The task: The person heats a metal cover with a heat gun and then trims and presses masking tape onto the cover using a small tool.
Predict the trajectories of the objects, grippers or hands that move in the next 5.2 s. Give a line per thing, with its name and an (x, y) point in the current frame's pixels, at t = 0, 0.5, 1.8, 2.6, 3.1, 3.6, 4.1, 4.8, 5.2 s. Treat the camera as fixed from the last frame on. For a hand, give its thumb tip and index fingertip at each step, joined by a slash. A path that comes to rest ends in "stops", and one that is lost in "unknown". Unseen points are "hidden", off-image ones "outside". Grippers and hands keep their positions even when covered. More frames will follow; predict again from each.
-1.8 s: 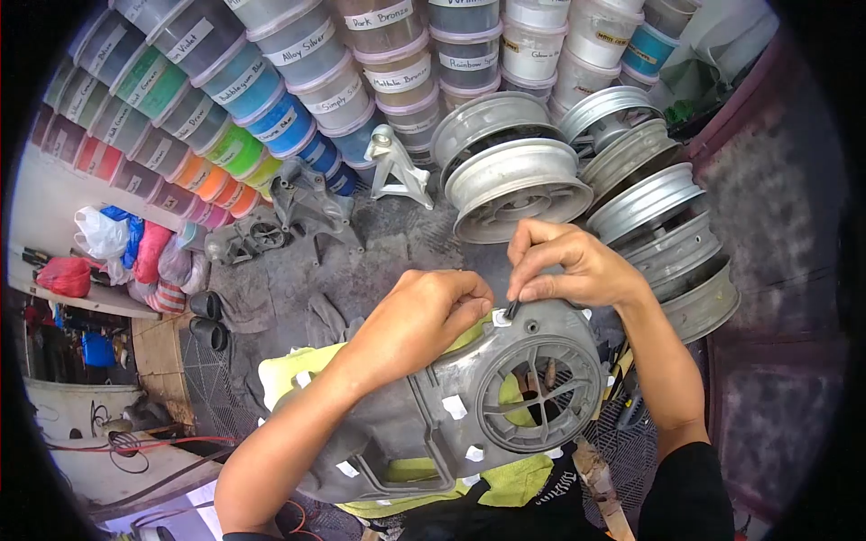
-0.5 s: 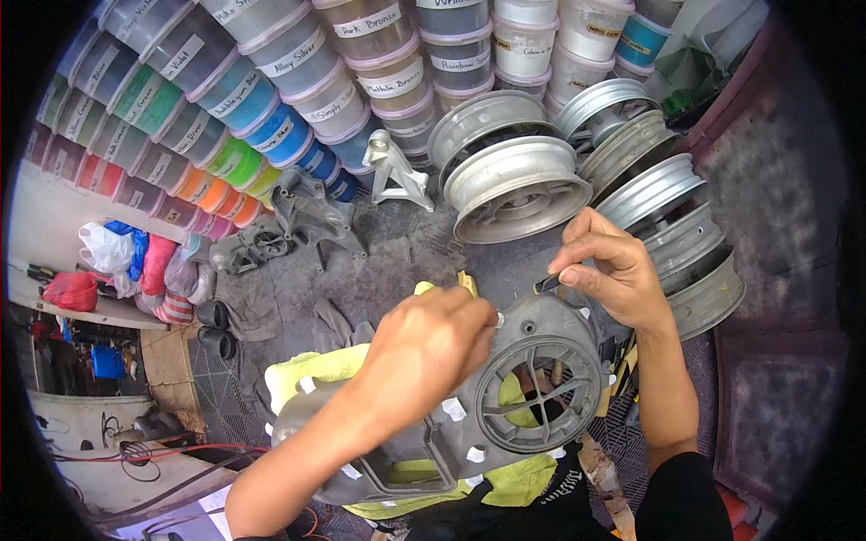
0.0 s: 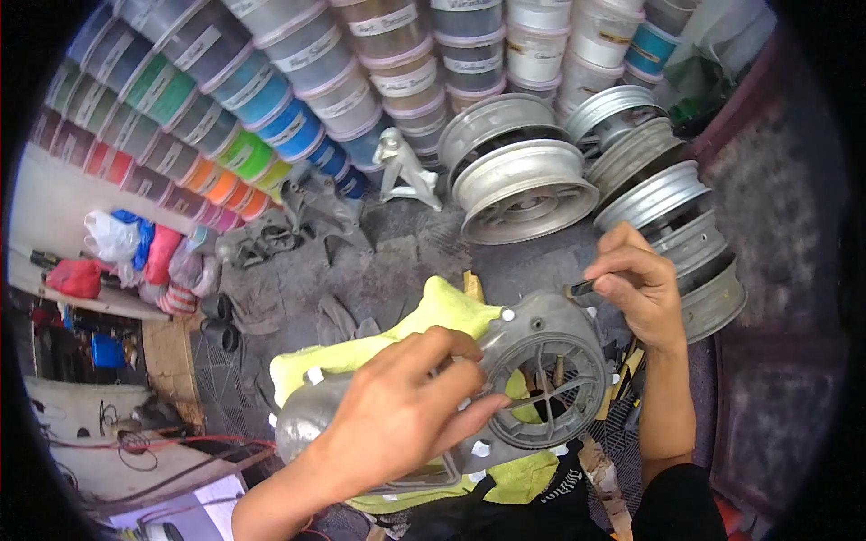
small folded dark sandpaper piece: (579, 288) (542, 346) (416, 408) (438, 392) (428, 405) (433, 402) (438, 406) (452, 416) (434, 420)
left hand: (489, 403)/(473, 386) (297, 477)/(276, 473) (469, 522)/(464, 519) (471, 514)/(462, 514) stops
right hand: (595, 287)/(589, 275) (547, 370)/(553, 332) (436, 411)/(423, 398) (451, 399)/(446, 387) (444, 413)/(441, 400) (447, 408)/(445, 396) (450, 412)/(445, 400) (475, 419)/(451, 407) (454, 418)/(438, 411)

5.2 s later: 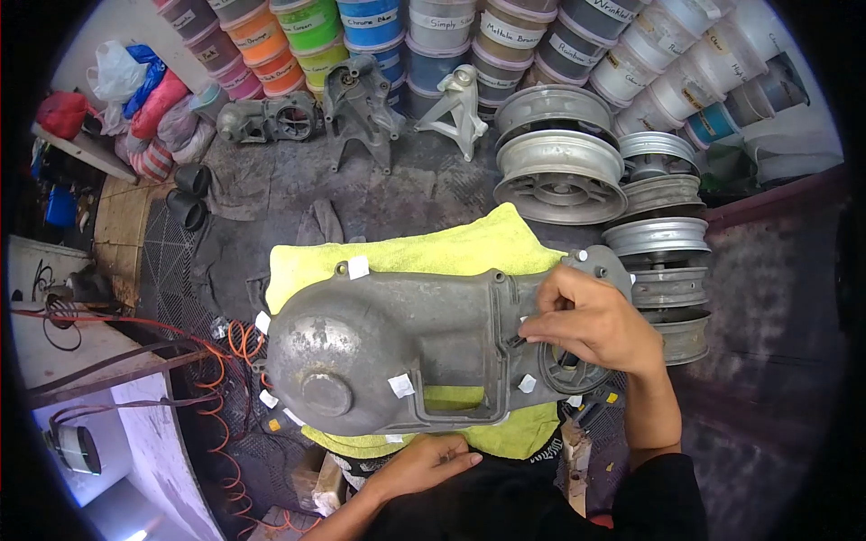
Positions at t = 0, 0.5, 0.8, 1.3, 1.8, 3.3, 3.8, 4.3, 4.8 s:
small folded dark sandpaper piece: (516, 341) (524, 324) (531, 325) (525, 340) (522, 348) (534, 313) (534, 318) (540, 306) (541, 324)
right hand: (535, 343)/(528, 331) (548, 324)/(543, 308) (553, 328)/(547, 313) (546, 341)/(535, 336) (542, 351)/(532, 343) (550, 322)/(550, 306) (545, 330)/(554, 314) (543, 324)/(555, 313) (542, 338)/(556, 332)

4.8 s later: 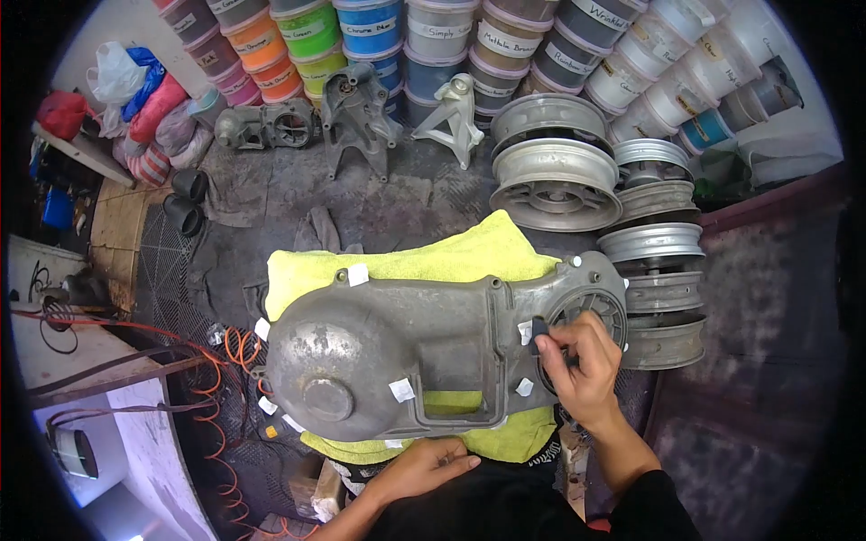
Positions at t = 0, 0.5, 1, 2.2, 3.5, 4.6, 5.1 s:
small folded dark sandpaper piece: (539, 329) (555, 331) (526, 332) (529, 334) (613, 339) (601, 341) (591, 342)
left hand: (477, 461)/(454, 466) (475, 463)/(454, 468) (477, 461)/(454, 466) (477, 463)/(455, 468) (521, 324)/(535, 311) (530, 323)/(526, 312) (528, 326)/(523, 313)
right hand: (540, 342)/(554, 336) (544, 343)/(561, 339) (528, 342)/(542, 338) (530, 350)/(544, 341) (610, 344)/(621, 332) (599, 350)/(612, 336) (589, 353)/(604, 336)

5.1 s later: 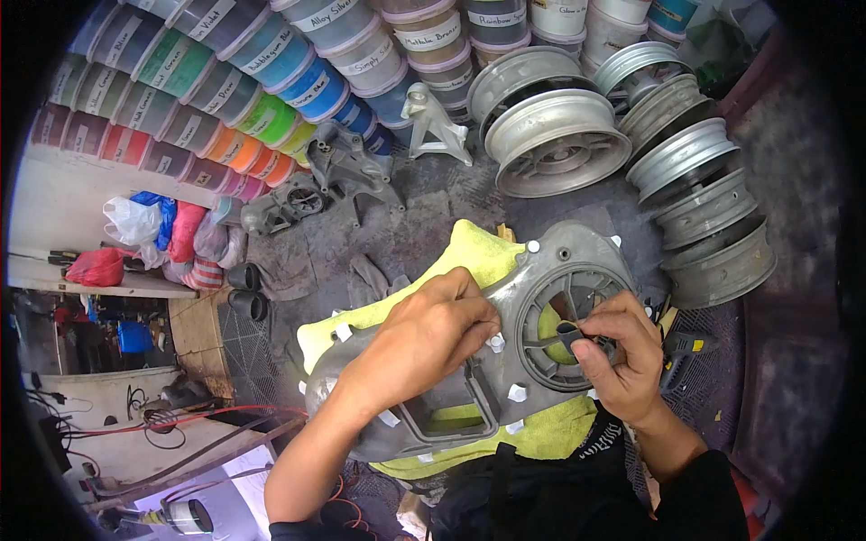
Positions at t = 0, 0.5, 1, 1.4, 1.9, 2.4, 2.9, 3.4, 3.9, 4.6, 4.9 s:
small folded dark sandpaper piece: (570, 335) (566, 341) (563, 347) (565, 345) (566, 345) (511, 342) (513, 330) (507, 335) (517, 323) (478, 335) (469, 338)
white masking tape piece: (495, 342) (495, 346) hidden hidden hidden (374, 392) (280, 441) (277, 431) hidden hidden hidden
left hand: (492, 336)/(487, 323) (479, 389)/(496, 353) (502, 422)/(505, 398) (468, 385)/(459, 378) (500, 331)/(453, 341) (414, 376)/(377, 391) (300, 436)/(282, 433) (276, 435)/(267, 422) (278, 434)/(284, 436) (310, 433)/(312, 431) (321, 436)/(325, 447)
right hand: (572, 347)/(583, 325) (569, 353)/(581, 332) (565, 357)/(578, 336) (566, 358)/(579, 336) (563, 359)/(577, 337) (518, 352)/(517, 323) (513, 342)/(516, 317) (511, 343)/(517, 316) (528, 328)/(506, 296) (503, 338)/(490, 326) (491, 340)/(475, 328)

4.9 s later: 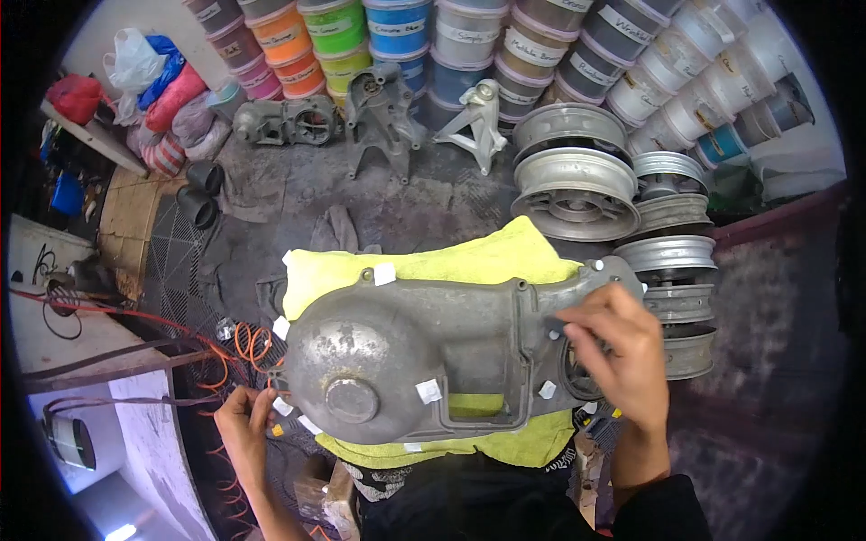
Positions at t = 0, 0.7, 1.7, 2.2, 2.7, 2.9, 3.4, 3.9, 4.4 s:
small folded dark sandpaper piece: (553, 325) (427, 390) (414, 391) (420, 384) (438, 372) (446, 380) (431, 369) (423, 389) (417, 401)
left hand: (267, 390)/(267, 405) (296, 408)/(294, 409) (327, 417)/(324, 403) (333, 421)/(330, 406) stops
right hand: (573, 331)/(567, 316) (450, 403)/(441, 383) (442, 409)/(433, 395) (454, 406)/(447, 391) (449, 380)/(449, 368) (460, 387)/(455, 363) (443, 380)/(430, 367) (434, 383)/(425, 372) (436, 404)/(428, 387)

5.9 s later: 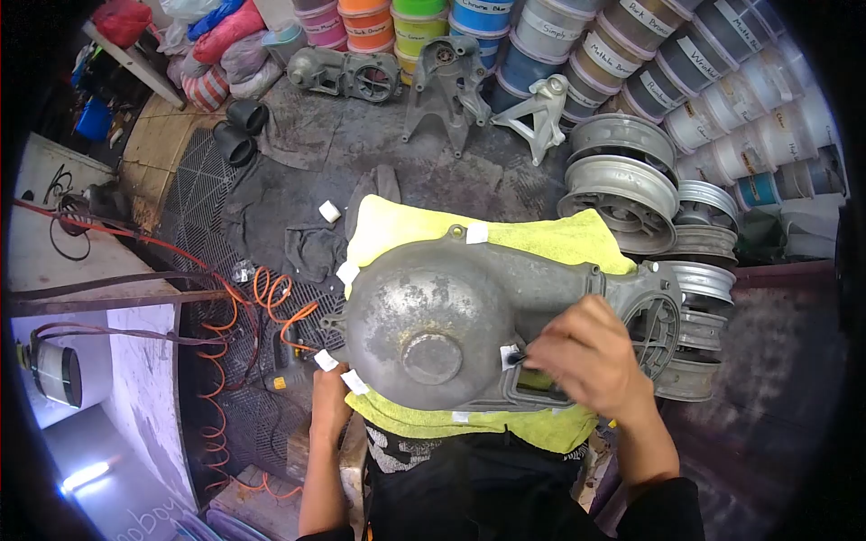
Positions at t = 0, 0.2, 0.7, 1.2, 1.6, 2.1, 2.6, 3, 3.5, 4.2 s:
small folded dark sandpaper piece: (516, 357) (537, 361) (532, 362) (502, 348) (530, 352) (506, 356) (510, 362) (499, 370) (500, 371) (503, 378)
right hand: (543, 365)/(541, 353) (551, 368)/(552, 351) (545, 370)/(550, 352) (525, 364)/(529, 345) (534, 358)/(533, 337) (532, 362)/(523, 342) (531, 367)/(513, 354) (519, 377)/(505, 369) (518, 367)/(503, 363) (531, 376)/(515, 371)

